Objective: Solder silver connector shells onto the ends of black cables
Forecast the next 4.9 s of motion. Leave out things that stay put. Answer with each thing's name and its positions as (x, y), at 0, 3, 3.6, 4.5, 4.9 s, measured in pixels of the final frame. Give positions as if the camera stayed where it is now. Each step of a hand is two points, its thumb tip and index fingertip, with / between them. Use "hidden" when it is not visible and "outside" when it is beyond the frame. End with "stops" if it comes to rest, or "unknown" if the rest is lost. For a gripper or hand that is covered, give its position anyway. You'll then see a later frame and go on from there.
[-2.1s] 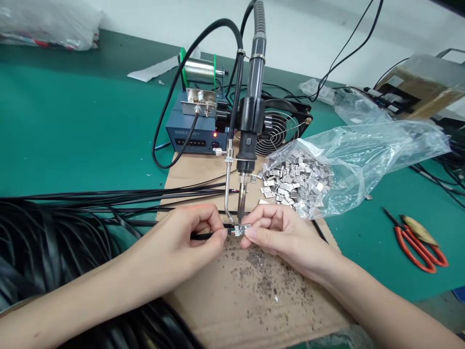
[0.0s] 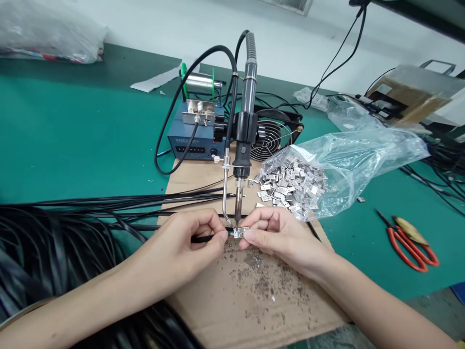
black flat cable: (203, 238) (197, 313) stops
silver USB connector shell: (241, 233) (232, 339) stops
black flat cable: hidden (206, 284) (200, 232) stops
silver USB connector shell: hidden (262, 233) (239, 227) stops
left hand: (232, 236)/(223, 249) (201, 289)/(195, 310) (225, 231)/(213, 243) (226, 230)/(214, 242) (226, 234)/(211, 245)
right hand: (237, 242)/(241, 230) (261, 237)/(267, 235) (235, 233)/(238, 225) (235, 236)/(239, 225) (237, 232)/(241, 228)

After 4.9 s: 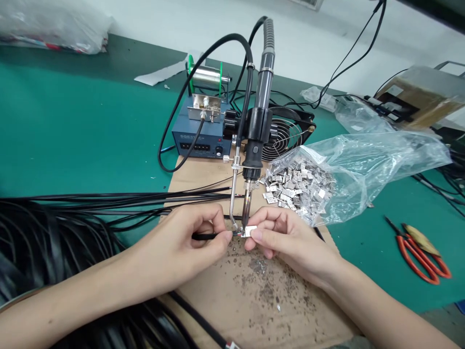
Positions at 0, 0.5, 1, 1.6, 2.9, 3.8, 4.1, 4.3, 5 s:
left hand: (232, 237)/(216, 248) (232, 235)/(216, 248) (231, 236)/(216, 249) (235, 235)/(221, 251) (237, 232)/(226, 248) (236, 239)/(224, 251) stops
right hand: (244, 236)/(248, 231) (243, 238)/(248, 231) (241, 245)/(247, 229) (246, 234)/(248, 233) (241, 244)/(247, 234) (244, 238)/(247, 236) (245, 241)/(249, 236) (240, 250)/(248, 236) (244, 247)/(248, 239)

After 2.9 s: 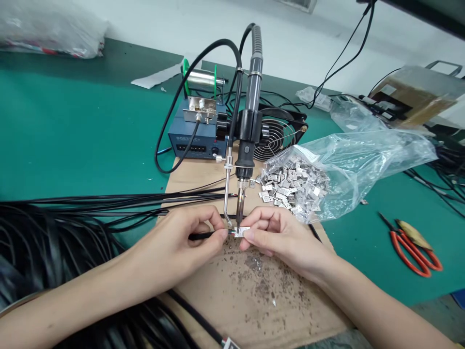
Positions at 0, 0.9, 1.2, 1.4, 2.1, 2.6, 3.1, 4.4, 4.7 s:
black flat cable: (201, 236) (201, 237) (200, 238) (200, 238) (201, 238) (201, 238) (202, 240) (219, 304) (219, 304)
silver USB connector shell: (242, 232) (243, 233) (243, 234) (241, 234) (243, 236) (241, 236) (241, 238) (247, 289) (247, 289)
left hand: (232, 230)/(221, 245) (231, 237)/(219, 249) (229, 235)/(219, 248) (230, 234)/(218, 249) (230, 234)/(221, 249) (229, 234)/(219, 250) (227, 238)/(219, 254) (182, 259)/(185, 257) (182, 213)/(177, 215)
right hand: (235, 241)/(242, 232) (238, 236)/(242, 234) (239, 238)/(243, 233) (234, 247)/(242, 233) (238, 244)/(243, 236) (236, 240)/(241, 235) (235, 258)/(241, 237) (288, 206)/(289, 216) (294, 207)/(288, 216)

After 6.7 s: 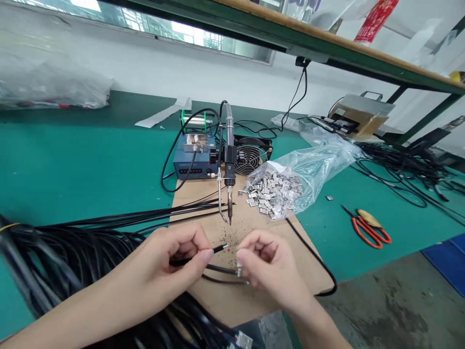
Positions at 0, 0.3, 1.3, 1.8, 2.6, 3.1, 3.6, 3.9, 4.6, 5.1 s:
black flat cable: (203, 254) (198, 258) (201, 261) (203, 263) (184, 275) (188, 266) (188, 264) (207, 234) stops
silver USB connector shell: (239, 267) hidden hidden hidden hidden (213, 270) (246, 262) (249, 231) (232, 225) (233, 224)
right hand: (234, 248)/(242, 251) (211, 258)/(223, 256) unknown

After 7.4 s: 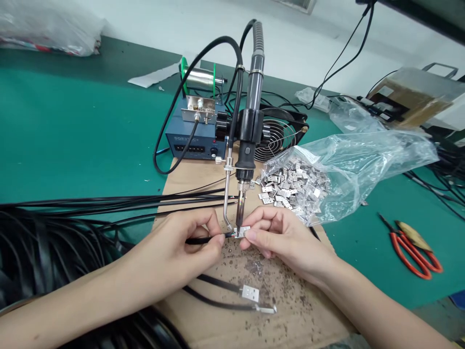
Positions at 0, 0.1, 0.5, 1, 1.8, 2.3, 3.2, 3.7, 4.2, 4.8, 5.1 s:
left hand: (223, 242)/(212, 251) (223, 242)/(211, 251) (224, 240)/(211, 252) (224, 239)/(211, 250) (226, 241)/(212, 252) (227, 240)/(212, 252) (225, 241)/(213, 252) (226, 237)/(213, 253) (236, 232)/(224, 243) (227, 241)/(213, 254) (224, 241)/(212, 255)
right hand: (238, 236)/(244, 231) (238, 235)/(243, 230) (237, 238)/(243, 232) (236, 248)/(242, 233) (237, 238)/(244, 235) (238, 242)/(244, 233) (236, 249)/(244, 233) (235, 249)/(242, 235) (240, 241)/(244, 238) (242, 242)/(244, 239) (236, 246)/(243, 236)

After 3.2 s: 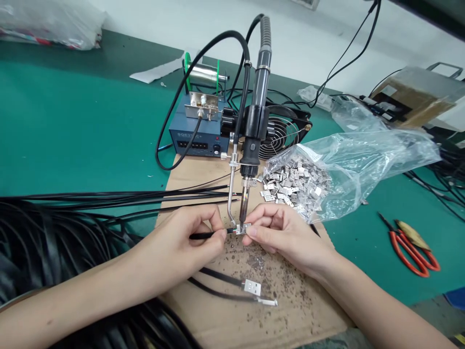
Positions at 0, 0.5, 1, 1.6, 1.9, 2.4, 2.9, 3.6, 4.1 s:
black flat cable: (201, 236) (201, 237) (201, 238) (201, 239) (201, 238) (200, 236) (200, 238) (201, 240) (202, 250)
silver USB connector shell: (244, 229) (244, 230) (246, 232) (246, 233) (244, 232) (243, 233) (246, 235) (243, 237) (245, 245)
left hand: (229, 236)/(217, 247) (229, 232)/(217, 248) (239, 228)/(227, 238) (230, 236)/(217, 249) (227, 237)/(216, 249) (232, 236)/(219, 250) (232, 239)/(220, 251) (234, 242)/(219, 252) (235, 253)/(217, 264)
right hand: (239, 244)/(247, 229) (238, 244)/(244, 231) (244, 236)/(247, 233) (245, 237)/(247, 234) (240, 241)/(246, 232) (236, 249)/(245, 235) (241, 250)/(246, 237) (239, 256)/(245, 239) (242, 259)/(248, 245)

